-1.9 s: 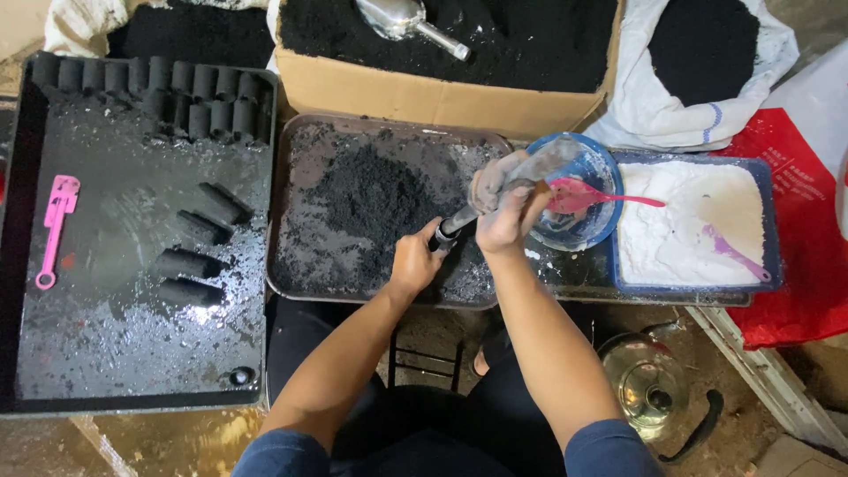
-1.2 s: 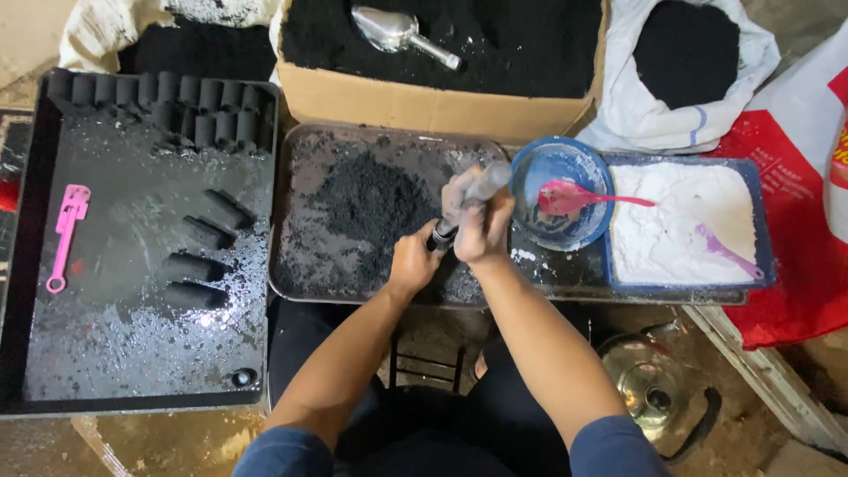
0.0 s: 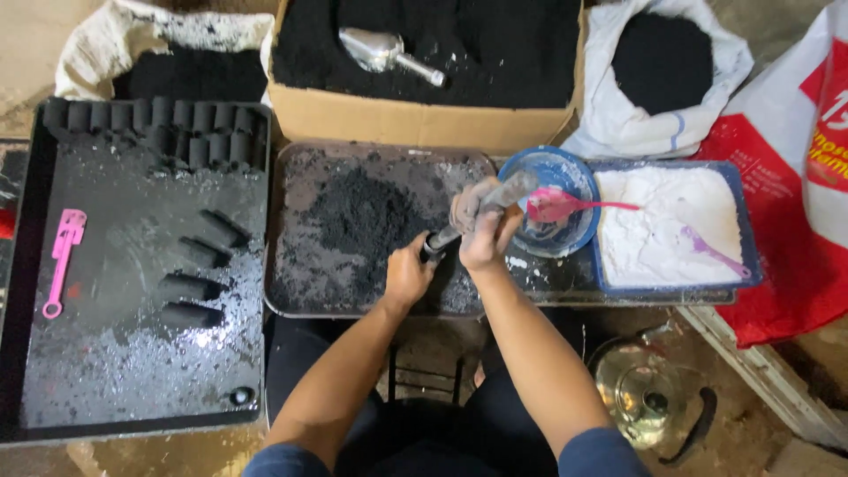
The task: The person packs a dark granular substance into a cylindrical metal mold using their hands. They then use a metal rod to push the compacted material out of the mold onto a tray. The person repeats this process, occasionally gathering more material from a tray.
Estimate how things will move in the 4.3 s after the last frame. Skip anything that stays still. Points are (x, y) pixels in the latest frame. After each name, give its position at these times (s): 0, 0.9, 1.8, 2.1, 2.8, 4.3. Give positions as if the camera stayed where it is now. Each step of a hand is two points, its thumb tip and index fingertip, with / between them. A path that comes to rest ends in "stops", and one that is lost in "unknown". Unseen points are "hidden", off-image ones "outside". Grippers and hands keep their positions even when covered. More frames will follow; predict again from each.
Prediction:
long dark metal rod: (482, 208) (444, 227) (451, 199) (435, 194) (411, 186) (465, 197)
right hand: (491, 205)/(466, 207) (442, 229)/(437, 232) (453, 196)/(439, 199) (430, 196)/(417, 198) (388, 176)/(391, 194) (447, 194)/(433, 166)

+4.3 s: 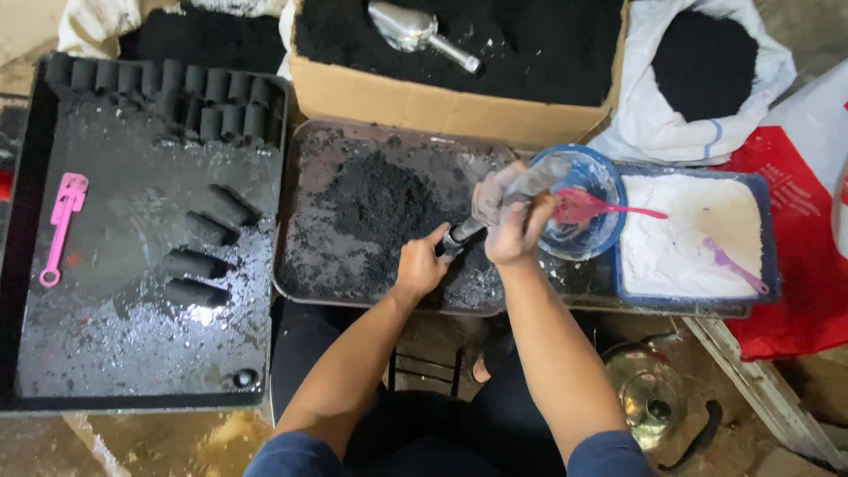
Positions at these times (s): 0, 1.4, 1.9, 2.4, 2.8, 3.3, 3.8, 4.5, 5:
cylindrical metal mold: (447, 246) (450, 242) (451, 238) (454, 234) (451, 238) (451, 237) (443, 247) (311, 251) (314, 244)
long dark metal rod: (510, 197) (578, 254) (561, 255) (564, 274) (574, 329) (550, 339) (539, 342) (492, 342) (483, 329)
left hand: (445, 257)/(448, 228) (453, 258)/(450, 229) (451, 260)/(440, 227) (431, 249)/(411, 242) (436, 219)/(465, 240) (445, 221)/(467, 238) (442, 243)/(442, 237) (328, 259)/(310, 236) (302, 267)/(301, 234)
right hand: (490, 193)/(478, 162) (654, 277)/(581, 251) (563, 245)/(552, 241) (562, 275)/(555, 267) (600, 324)/(576, 327) (557, 342)/(532, 342) (534, 356)/(537, 357) (485, 360)/(479, 358) (482, 353)/(473, 347)

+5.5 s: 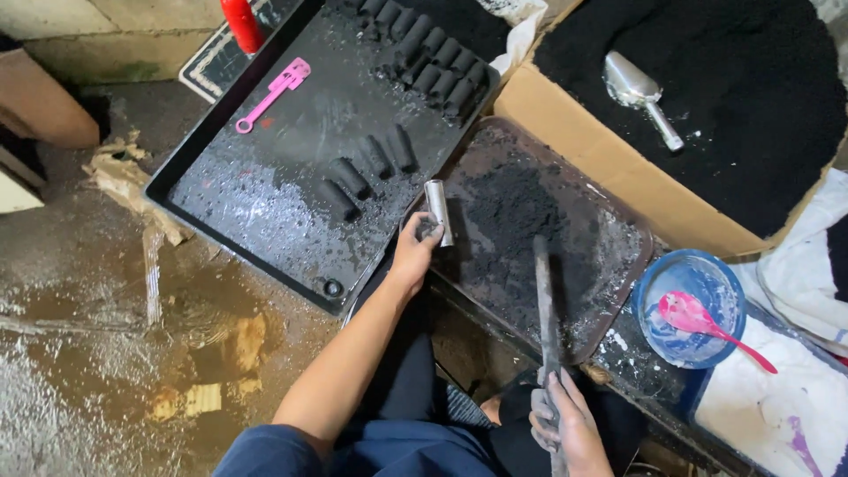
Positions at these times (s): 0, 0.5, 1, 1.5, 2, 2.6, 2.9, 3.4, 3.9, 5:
cylindrical metal mold: (439, 213) (354, 240) (334, 244) stops
long dark metal rod: (549, 347) (499, 340) (424, 319) (417, 311) (420, 310) (418, 311) (416, 308) (413, 307) (412, 308) (402, 303)
left hand: (442, 228)/(438, 223) (359, 245)/(361, 231) (334, 241)/(343, 237) (332, 241)/(343, 241) (339, 239)/(347, 238) (339, 240)/(348, 239) (340, 240)/(348, 236) (340, 240)/(346, 237) stops
right hand: (547, 371)/(539, 384) (501, 365)/(516, 346) (453, 358)/(455, 341) (451, 350)/(452, 332) (456, 351)/(457, 337) (452, 351)/(454, 346) (451, 349)/(454, 342) (446, 347)/(449, 348) (442, 345)/(443, 347) (429, 338)/(433, 345)

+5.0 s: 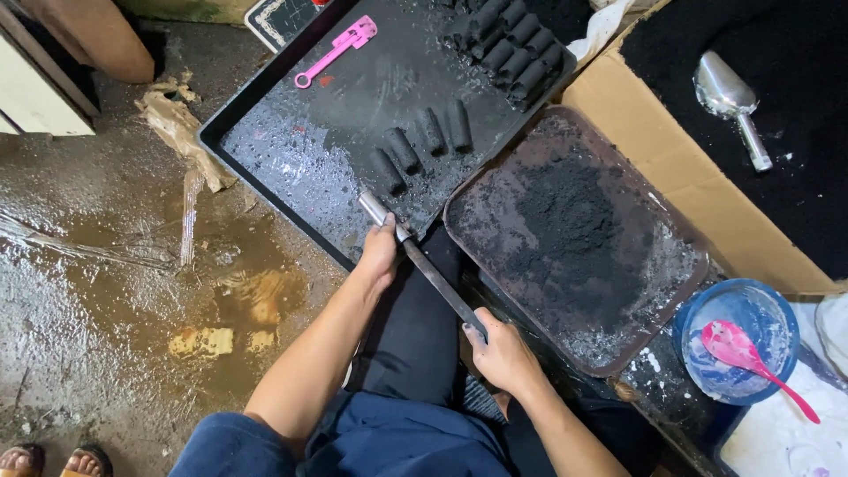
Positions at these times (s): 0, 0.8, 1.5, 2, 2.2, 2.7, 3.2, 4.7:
cylindrical metal mold: (383, 216) (384, 218) (382, 217) (385, 219) (386, 223) (397, 231) (407, 241) (595, 253)
long dark metal rod: (445, 289) (444, 289) (441, 284) (441, 284) (440, 284) (440, 282) (451, 292) (616, 375)
left hand: (392, 215)/(393, 219) (394, 215)/(394, 227) (396, 214)/(393, 225) (401, 216)/(393, 229) (389, 217)/(386, 238) (416, 228)/(397, 246) (428, 241)/(408, 259) (614, 264)/(577, 234)
right hand: (469, 328)/(472, 336) (459, 324)/(461, 316) (456, 318)/(460, 310) (452, 313)/(457, 303) (450, 313)/(457, 300) (449, 303)/(457, 288) (466, 317)/(471, 304) (630, 443)/(621, 431)

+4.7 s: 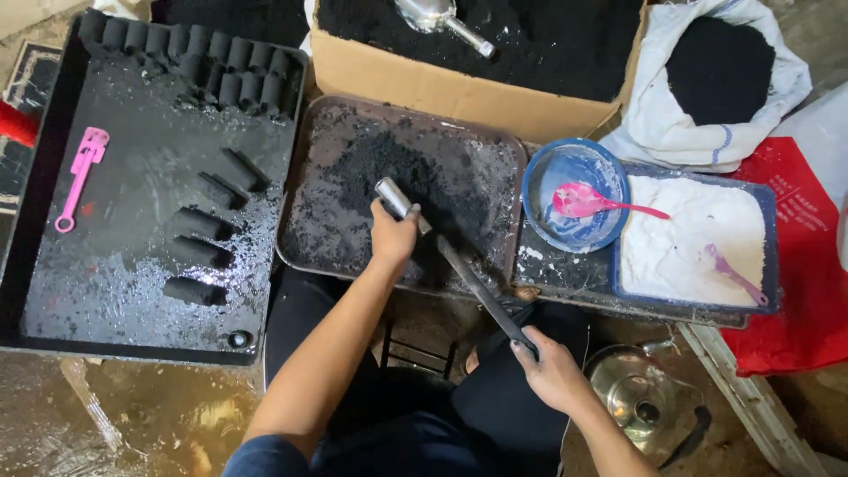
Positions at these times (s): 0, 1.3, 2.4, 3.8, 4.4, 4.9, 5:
cylindrical metal mold: (400, 205) (458, 252) (464, 266) (466, 243) stops
long dark metal rod: (481, 291) (503, 218) (483, 222) stops
left hand: (415, 206)/(380, 198) (451, 274)/(462, 242) (450, 298)/(466, 265) (374, 265)/(374, 243) (410, 259)/(377, 204) (389, 239)/(359, 167) (381, 239)/(362, 166)
right hand: (514, 341)/(514, 333) (501, 261)/(518, 249) (462, 225)/(460, 206) (433, 262)/(431, 227) (435, 216)/(451, 194) (411, 224)/(430, 190) (406, 235)/(424, 195)

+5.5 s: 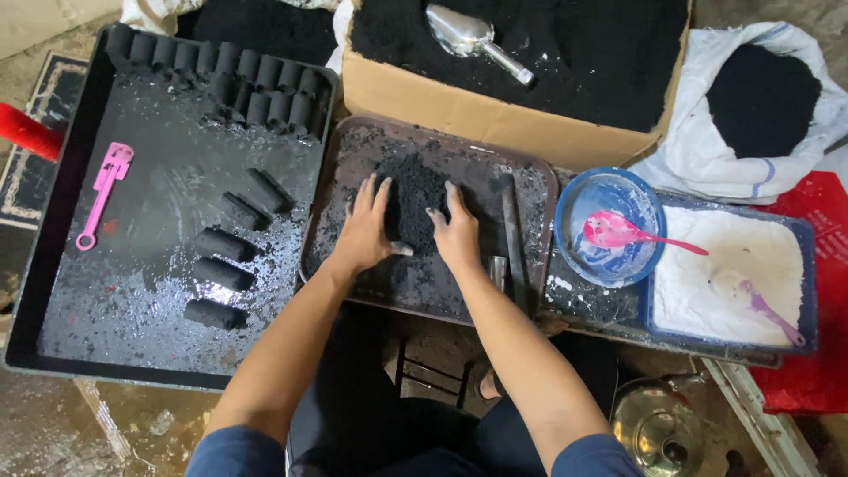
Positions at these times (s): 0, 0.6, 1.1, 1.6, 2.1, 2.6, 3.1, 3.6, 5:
left hand: (410, 256)/(388, 179) (386, 289)/(387, 211) (405, 232)/(383, 169) (415, 208)/(417, 173) (393, 229)/(410, 190) (402, 239)/(411, 192) (391, 212)/(410, 180) (401, 231)/(405, 195) (404, 151)/(405, 134)
right hand: (432, 209)/(446, 181) (420, 287)/(425, 231) (418, 240)/(448, 199) (417, 227)/(439, 187) (431, 231)/(430, 200) (431, 237)/(428, 203) (440, 211)/(436, 183) (432, 230)/(411, 200) (451, 185)/(458, 168)

